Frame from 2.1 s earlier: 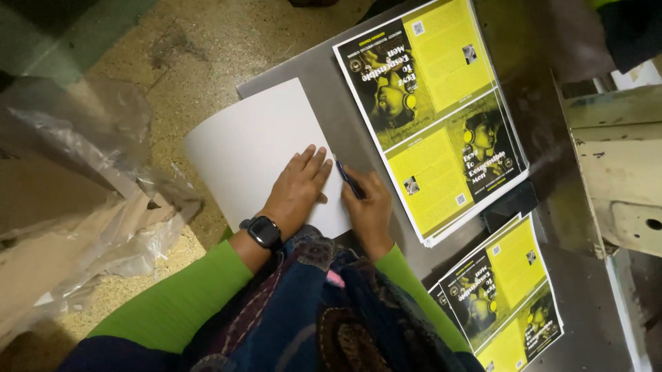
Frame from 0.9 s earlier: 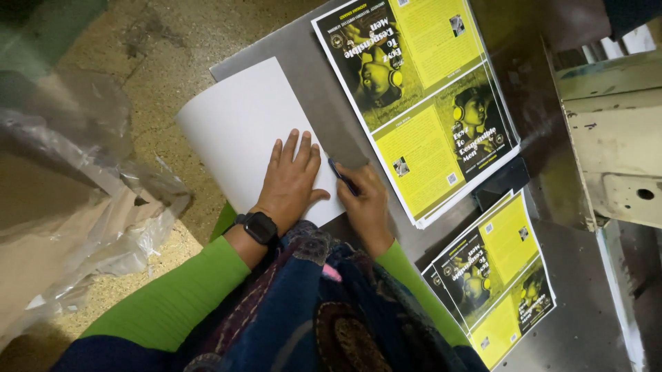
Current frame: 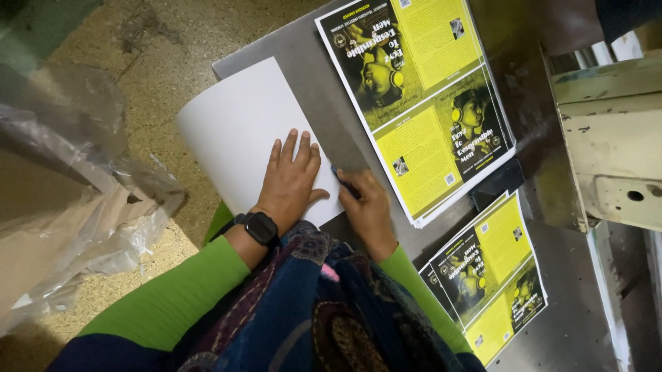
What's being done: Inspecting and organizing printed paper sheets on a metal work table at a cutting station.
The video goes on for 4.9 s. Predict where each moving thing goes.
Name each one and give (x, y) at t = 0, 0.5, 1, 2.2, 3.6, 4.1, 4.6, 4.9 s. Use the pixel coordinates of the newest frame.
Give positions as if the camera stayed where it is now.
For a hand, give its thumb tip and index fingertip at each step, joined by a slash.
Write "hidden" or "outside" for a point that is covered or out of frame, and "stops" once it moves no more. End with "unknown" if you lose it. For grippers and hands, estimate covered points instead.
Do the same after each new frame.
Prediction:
blue utility knife: (345, 183) (358, 211) (368, 232) (316, 198) (366, 220) (417, 236) (442, 218) (444, 213)
yellow and black printed sheet with white back: (260, 143) (262, 143) (261, 141) (262, 156) (64, 46) (223, 158) (340, 146) (345, 153)
left hand: (327, 195)/(317, 148) (328, 197)/(316, 148) (329, 197)/(315, 148) (219, 119)/(202, 108) outside (27, 226)/outside (241, 188)/(234, 144) (243, 169)/(236, 128)
right hand: (338, 187)/(338, 177) (354, 214)/(353, 205) (363, 233)/(363, 225) (333, 206)/(316, 186) (342, 244)/(344, 200) (377, 233)/(389, 238) (413, 206)/(422, 209) (417, 202)/(425, 205)

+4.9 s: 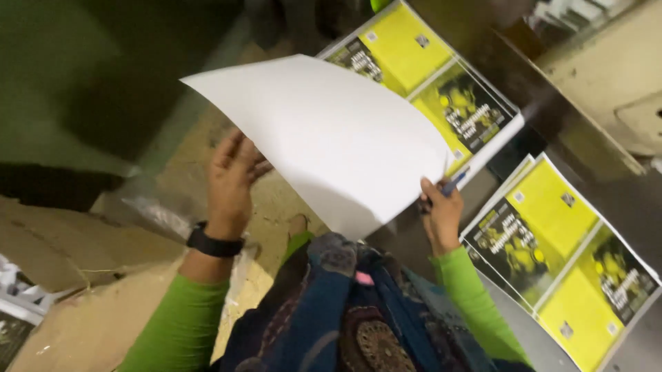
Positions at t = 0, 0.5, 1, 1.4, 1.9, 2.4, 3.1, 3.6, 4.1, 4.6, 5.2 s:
blue utility knife: (452, 184) (478, 164) (472, 187) (493, 195) (499, 227) (503, 258) (534, 288) (600, 344) outside outside (598, 365)
yellow and black printed sheet with white back: (333, 139) (334, 103) (325, 69) (332, 87) (335, 183) (375, 175) (410, 185) (490, 205) (533, 255) (614, 269) (577, 268)
left hand: (250, 144)/(246, 125) (288, 143)/(243, 95) (277, 157)/(248, 115) (280, 164)/(266, 135) (292, 148)/(287, 125) (284, 141)/(297, 136) (301, 175)/(314, 155) (388, 187)/(397, 160) (483, 162)/(520, 155) (421, 184)/(440, 156) (391, 163)/(403, 147)
right hand: (423, 180)/(432, 182) (446, 159)/(458, 159) (445, 183)/(457, 184) (459, 189)/(478, 195) (459, 224)/(463, 223) (469, 250)/(472, 248) (511, 270)/(514, 275) (563, 320)/(567, 322) outside (607, 349)/(609, 354) (581, 337)/(568, 344)

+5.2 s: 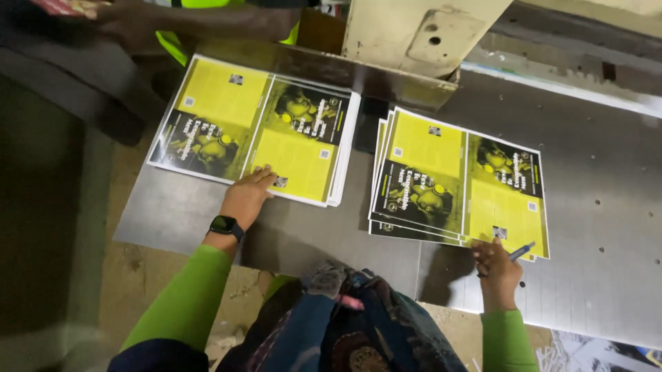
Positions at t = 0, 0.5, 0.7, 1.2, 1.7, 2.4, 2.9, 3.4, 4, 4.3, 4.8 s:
blue utility knife: (517, 253) (397, 225) (372, 205) (393, 207) (405, 213) (413, 212) (395, 216) (383, 226) (388, 227) (366, 226) (278, 231)
yellow and black printed sheet with white back: (258, 127) (273, 170) (275, 183) (295, 157) (293, 164) (290, 172) (270, 178) (265, 208) (267, 221) (186, 241) (136, 281)
left hand: (274, 195)/(275, 176) (293, 235)/(297, 227) (298, 254)/(299, 243) (176, 244)/(171, 235) (167, 247)/(173, 237) (168, 258)/(164, 258) (156, 263)/(151, 269) (153, 276)/(150, 274) (161, 277)/(154, 270) (50, 318)/(27, 313) (206, 350)/(201, 330)
right hand: (496, 238)/(490, 251) (389, 210)/(374, 213) (341, 214)/(351, 219) (357, 208)/(366, 204) (368, 211)/(376, 206) (383, 214)/(388, 208) (368, 223)/(388, 227) (360, 234)/(358, 233) (365, 237)/(367, 239) (345, 234)/(339, 223) (275, 211)/(252, 224)

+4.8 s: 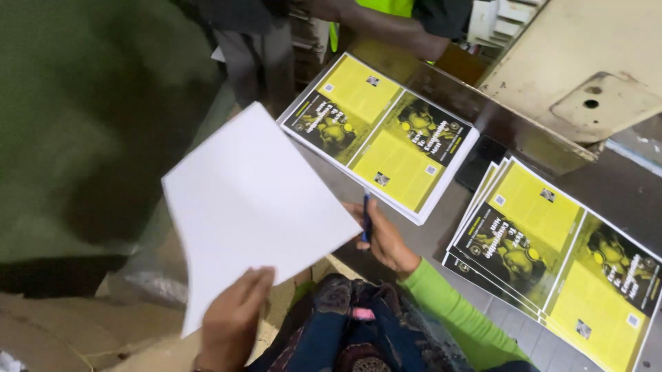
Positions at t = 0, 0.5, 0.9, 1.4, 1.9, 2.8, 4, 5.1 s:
blue utility knife: (366, 220) (365, 213) (362, 201) (283, 151) (280, 147) (291, 156) (294, 162) (327, 188)
yellow and black printed sheet with white back: (253, 207) (286, 221) (288, 223) (277, 217) (275, 211) stops
left hand: (268, 292)/(272, 273) (283, 203)/(288, 195) (297, 189)/(273, 155) (297, 192)/(271, 152) (296, 192)/(270, 151) (297, 192)/(270, 151) (296, 191)/(281, 160) (310, 195)/(282, 161)
right hand: (375, 200)/(343, 205) (351, 230)/(358, 217) (356, 215)/(360, 192) (279, 159)/(278, 148) (280, 153)/(276, 143) (290, 163)/(289, 156) (292, 169)/(288, 158) (324, 195)/(321, 186)

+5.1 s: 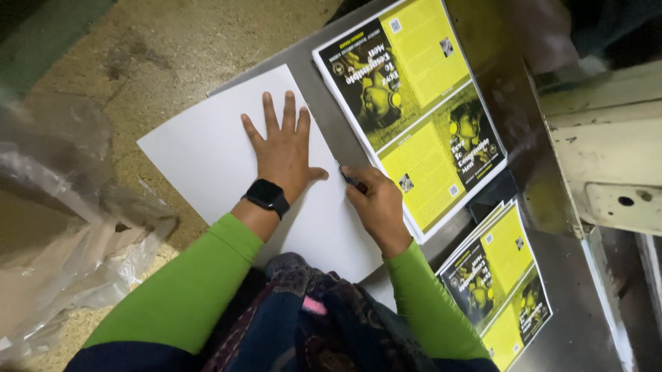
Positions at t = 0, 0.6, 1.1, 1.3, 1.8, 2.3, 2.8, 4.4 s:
blue utility knife: (354, 182) (375, 221) (391, 255) (398, 270) (408, 287) (374, 236) (360, 183) outside
yellow and black printed sheet with white back: (269, 176) (263, 171) (268, 170) (270, 168) (275, 173) (285, 191) (276, 197) (599, 340)
left hand: (325, 177)/(303, 113) (326, 175)/(321, 143) (350, 216)/(321, 146) (349, 216)/(320, 145) (346, 216)/(320, 143) (277, 111)/(277, 92) (245, 110)/(230, 95) outside
right hand: (348, 190)/(346, 174) (372, 229)/(369, 213) (386, 261)/(383, 247) (394, 276)/(390, 263) (405, 291)/(401, 277) (356, 245)/(366, 228) (337, 195)/(347, 176) outside

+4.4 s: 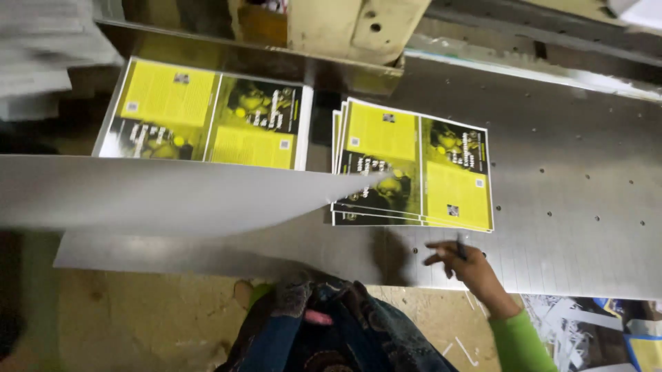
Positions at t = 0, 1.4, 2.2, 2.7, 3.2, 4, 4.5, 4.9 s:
blue utility knife: (461, 249) (523, 212) (331, 193) (330, 208) (288, 202) (233, 225) (110, 203) (105, 202)
yellow and black printed sheet with white back: (176, 194) (418, 171) (416, 159) stops
yellow and black printed sheet with white back: (212, 119) (212, 119) (231, 191) (220, 222) (207, 238) (186, 264) stops
left hand: (17, 66)/(55, 89) (252, 194)/(251, 173) (271, 258)/(276, 243) (103, 246)/(52, 245) unknown
right hand: (439, 251)/(427, 247) (491, 210)/(500, 207) (314, 206)/(329, 211) (312, 223)/(318, 220) (267, 210)/(261, 210) (231, 247)/(223, 225) (116, 210)/(108, 198) (106, 210)/(98, 201)

